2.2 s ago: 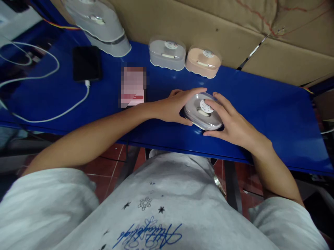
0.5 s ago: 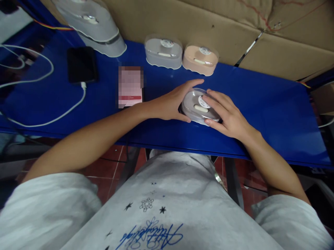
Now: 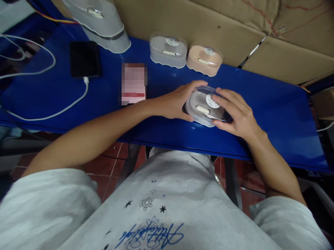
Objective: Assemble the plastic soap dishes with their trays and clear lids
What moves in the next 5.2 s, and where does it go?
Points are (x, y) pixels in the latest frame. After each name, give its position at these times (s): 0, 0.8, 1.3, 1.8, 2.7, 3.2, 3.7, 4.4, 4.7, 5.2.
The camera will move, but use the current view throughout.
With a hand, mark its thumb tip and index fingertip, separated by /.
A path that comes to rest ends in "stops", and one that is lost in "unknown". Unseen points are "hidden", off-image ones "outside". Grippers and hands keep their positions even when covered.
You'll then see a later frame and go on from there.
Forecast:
grey soap dish body: (204, 109) (204, 110) (225, 95) (241, 76) stops
clear lid with sticker: (207, 103) (205, 107) (226, 91) (242, 72) stops
cream soap dish tray: (203, 110) (204, 112) (224, 97) (240, 78) stops
grey soap dish body: (169, 53) (169, 53) (169, 53) (170, 55) (172, 59) (179, 47) (175, 45) (174, 41) (177, 77) (177, 75)
clear lid with sticker: (169, 47) (169, 47) (169, 47) (172, 64) (178, 95) (178, 95) (178, 95) (178, 95) (183, 109) (181, 106)
cream soap dish tray: (169, 53) (169, 53) hidden hidden (169, 60) (174, 60) (180, 60) (172, 67) (165, 57) (165, 57)
left hand: (195, 126)/(211, 84) (196, 126)/(209, 90) (186, 74)/(188, 44) unknown
right hand: (210, 123)/(208, 96) (206, 124)/(204, 98) (225, 107)/(229, 85) (226, 98)/(231, 76) (203, 113)/(197, 98) (189, 66)/(198, 23) (195, 59)/(192, 44) (180, 71)/(179, 70) (189, 114)/(182, 97) (184, 119)/(178, 97)

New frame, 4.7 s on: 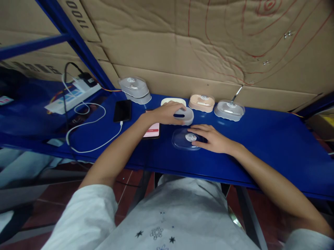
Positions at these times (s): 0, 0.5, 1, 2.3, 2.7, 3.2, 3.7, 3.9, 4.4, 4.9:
grey soap dish body: (182, 116) (181, 117) (183, 125) (185, 128) (187, 132) (187, 131) (187, 132) (189, 131) (199, 124) (200, 123)
clear lid with sticker: (187, 139) (185, 137) (193, 125) (186, 125) (188, 128) (188, 128) (187, 129) (190, 128) (200, 121) (201, 120)
cream soap dish tray: (173, 102) (173, 102) (173, 102) (173, 102) (173, 102) (173, 102) (173, 102) (174, 104) (181, 142) (190, 132)
left hand: (184, 122)/(186, 111) (184, 122)/(187, 110) (178, 137)/(186, 108) (181, 140)/(190, 114) (178, 133)/(186, 115) (180, 141)/(190, 119) (180, 140)/(191, 119) (179, 120)/(182, 110) (179, 140)/(188, 118) (185, 143)/(188, 111)
right hand: (192, 142)/(186, 130) (189, 147)/(183, 130) (195, 135)/(194, 119) (191, 138)/(186, 123) (191, 142)/(187, 125) (190, 143)/(185, 126) (190, 143)/(184, 126) (193, 143)/(187, 125) (199, 132)/(200, 115) (198, 130)/(201, 115)

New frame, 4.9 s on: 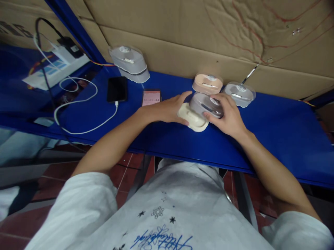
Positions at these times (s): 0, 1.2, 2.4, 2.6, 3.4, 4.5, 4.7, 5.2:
grey soap dish body: (206, 107) (194, 107) (175, 79) stops
clear lid with sticker: (208, 103) (194, 104) (175, 74) stops
cream soap dish tray: (193, 117) (193, 109) (175, 79) stops
peach soap dish body: (208, 85) (208, 85) (205, 110) (205, 111) (213, 104) (205, 98) (196, 107) (196, 109)
clear lid with sticker: (209, 81) (209, 81) (208, 85) (205, 86) (208, 89) stops
cream soap dish tray: (207, 85) (207, 85) (205, 111) (204, 112) (202, 118) (194, 116) (194, 117) (196, 111)
left hand: (187, 129)/(192, 93) (186, 118)/(194, 96) (197, 117)/(202, 100) (195, 121)/(197, 115) (197, 128)/(204, 94) (188, 129)/(188, 107) (189, 122)/(188, 89) (190, 122)/(196, 100)
right hand: (203, 115)/(207, 98) (200, 122)/(203, 94) (203, 94)/(203, 81) (200, 93)/(199, 84) (213, 115)/(209, 105) (212, 112)/(206, 106) (206, 118)/(199, 111) (204, 121)/(197, 114)

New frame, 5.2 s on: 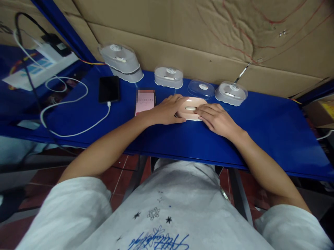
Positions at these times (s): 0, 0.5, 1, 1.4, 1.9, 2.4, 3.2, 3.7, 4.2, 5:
grey soap dish body: (169, 78) (169, 78) (169, 78) (169, 78) (169, 78) (174, 88) (185, 116) (187, 102) (184, 99) (180, 99)
clear lid with sticker: (169, 74) (169, 74) (169, 74) (169, 74) (169, 74) (175, 84) (177, 90) (175, 86) stops
cream soap dish tray: (169, 78) (169, 78) (169, 78) (169, 78) (169, 78) (175, 89) (186, 117) (184, 117) (183, 118) (186, 126)
peach soap dish body: (191, 108) (190, 117) (191, 112) (190, 112) (193, 108) (203, 85) stops
clear lid with sticker: (201, 88) (201, 90) (196, 105) (191, 109) (194, 104) (204, 81) stops
cream soap dish tray: (191, 110) (190, 118) (191, 112) (191, 113) (194, 109) (202, 85) stops
left hand: (185, 121)/(190, 99) (182, 130)/(189, 100) (185, 127)/(188, 94) (187, 128)/(193, 96) (185, 116)/(189, 89) (183, 100)/(179, 84) (179, 102)/(179, 85) (188, 100)/(188, 99) (185, 106)/(183, 99) (185, 134)/(188, 120)
right hand: (199, 120)/(192, 113) (202, 105)/(201, 93) (200, 115)/(197, 97) (192, 122)/(188, 103) (195, 117)/(193, 99) (199, 111)/(198, 96) (190, 127)/(185, 121) (194, 120)/(189, 105) (190, 128)/(186, 124) (199, 114)/(188, 105)

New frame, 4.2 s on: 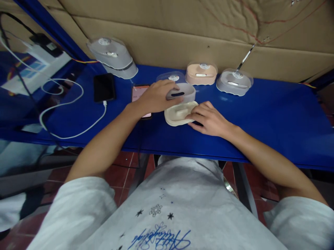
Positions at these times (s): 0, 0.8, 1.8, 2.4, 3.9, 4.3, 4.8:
grey soap dish body: (181, 93) (177, 93) (187, 110) (182, 109) (189, 110) (188, 109) (170, 74)
clear lid with sticker: (171, 78) (171, 78) (171, 78) (171, 78) (190, 106) (189, 106) (170, 69)
cream soap dish tray: (181, 113) (185, 121) (186, 110) (181, 110) (189, 112) (188, 111) (170, 76)
left hand: (182, 100)/(181, 92) (184, 130)/(186, 114) (181, 122)/(193, 98) (176, 124)/(184, 96) (183, 125)/(187, 86) (182, 122)/(189, 95) (169, 89)/(166, 59)
right hand: (189, 123)/(185, 120) (198, 108)/(186, 99) (190, 125)/(187, 116) (192, 97)/(182, 93) (192, 121)/(187, 101) (194, 117)/(189, 94) (224, 97)/(229, 79)

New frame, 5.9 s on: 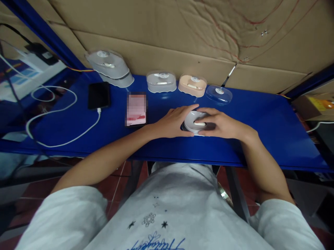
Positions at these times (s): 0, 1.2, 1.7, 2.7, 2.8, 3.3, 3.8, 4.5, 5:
grey soap dish body: (198, 123) (212, 104) (192, 104) (192, 106) (191, 104) (189, 108) (190, 113) (223, 98) (230, 92)
clear lid with sticker: (219, 94) (219, 94) (219, 94) (197, 100) (193, 100) (191, 106) (191, 110) (225, 95) (232, 88)
cream soap dish tray: (200, 125) (207, 131) (192, 114) (193, 107) (192, 105) (188, 108) (188, 113) (223, 99) (228, 93)
left hand: (193, 135)/(200, 106) (197, 145)/(205, 123) (188, 112)/(184, 91) (185, 101)/(186, 98) (183, 100)/(186, 97) (185, 102)/(184, 100) (182, 111)/(184, 103) (173, 93)/(174, 88) (168, 94)/(164, 78)
right hand: (200, 136)/(194, 125) (213, 112)/(210, 105) (199, 113)/(193, 109) (204, 111)/(200, 96) (198, 119)/(193, 100) (194, 137)/(193, 108) (196, 137)/(198, 108) (220, 108)/(225, 92) (199, 110)/(196, 96)

